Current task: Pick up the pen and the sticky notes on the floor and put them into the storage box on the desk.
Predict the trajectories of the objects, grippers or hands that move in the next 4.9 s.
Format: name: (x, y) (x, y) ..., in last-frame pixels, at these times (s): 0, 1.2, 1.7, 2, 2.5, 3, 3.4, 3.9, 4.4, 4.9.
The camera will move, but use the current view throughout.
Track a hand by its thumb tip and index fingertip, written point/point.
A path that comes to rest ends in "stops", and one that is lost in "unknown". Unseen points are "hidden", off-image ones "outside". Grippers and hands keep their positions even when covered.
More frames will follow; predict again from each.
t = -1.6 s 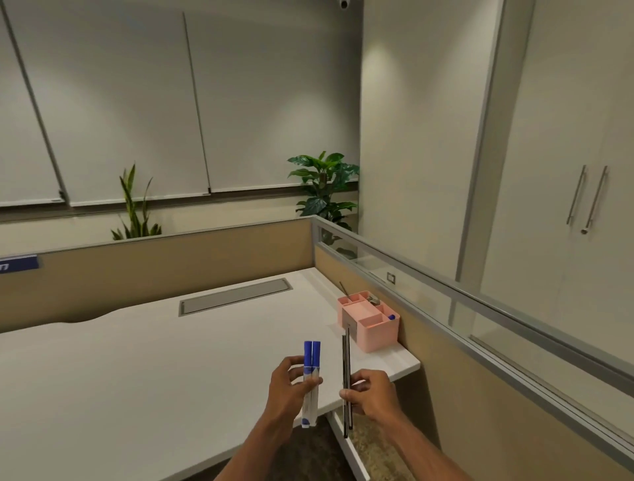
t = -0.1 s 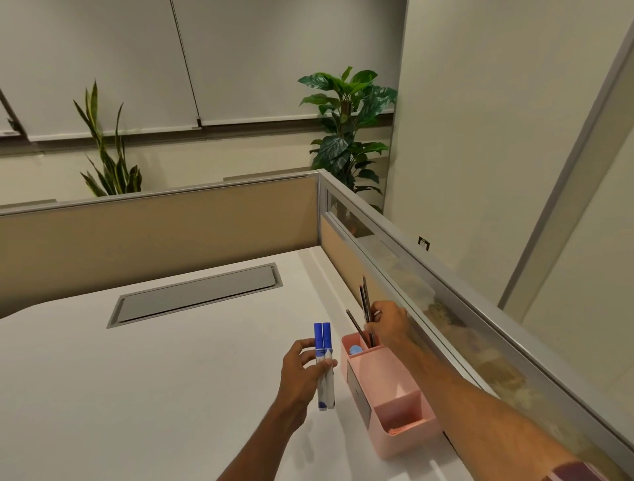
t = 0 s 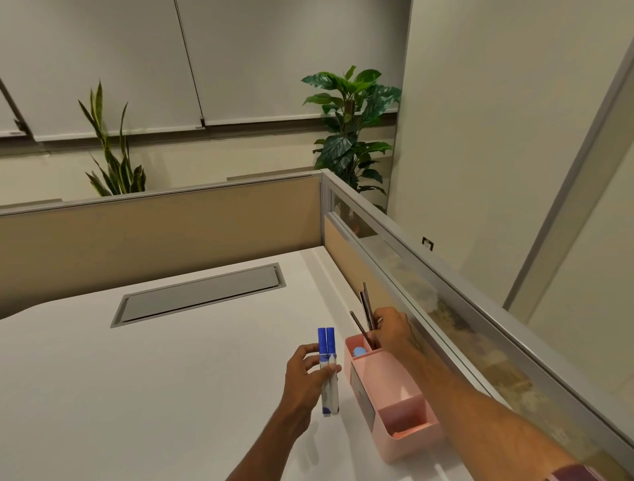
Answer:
pair of blue-capped white markers: (328, 370) (409, 369) (437, 378) (437, 389) (443, 402) (449, 416) stops
bunch of thin dark pencils: (369, 313) (364, 326) stops
left hand: (339, 363)/(323, 347) (422, 374)/(406, 344) (373, 393)/(381, 384) (376, 395)/(382, 386) (369, 415)/(374, 394) outside/(283, 454) outside outside outside outside
right hand: (370, 333)/(372, 326) (413, 351)/(410, 337) (438, 366)/(436, 362) (436, 388)/(433, 381) (423, 399)/(419, 374) outside/(344, 447) outside outside outside outside

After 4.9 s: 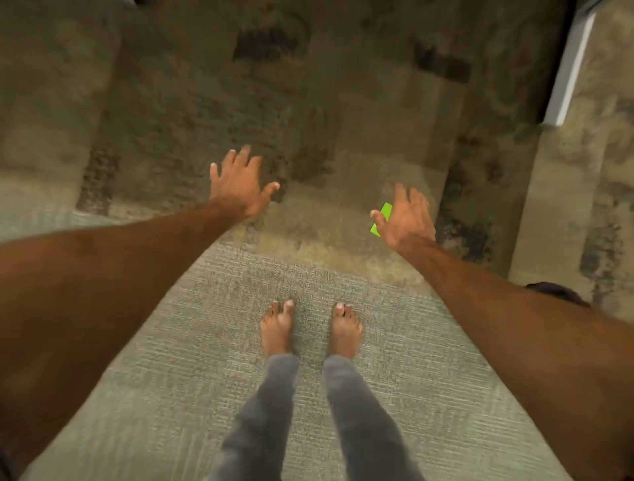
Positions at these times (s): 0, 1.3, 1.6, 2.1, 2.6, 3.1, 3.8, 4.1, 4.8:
green sticky note: (383, 220) (377, 226) (375, 224) (364, 208) outside hidden hidden hidden hidden
yellow sticky note: hidden (237, 210) (245, 214) (301, 184) hidden hidden hidden hidden hidden
left hand: (274, 186)/(255, 162) (258, 223)/(248, 196) (247, 218)/(241, 202) (298, 176)/(288, 163) unknown
right hand: (376, 213)/(399, 187) (382, 236)/(383, 204) (384, 224)/(377, 204) (371, 200)/(365, 177) unknown

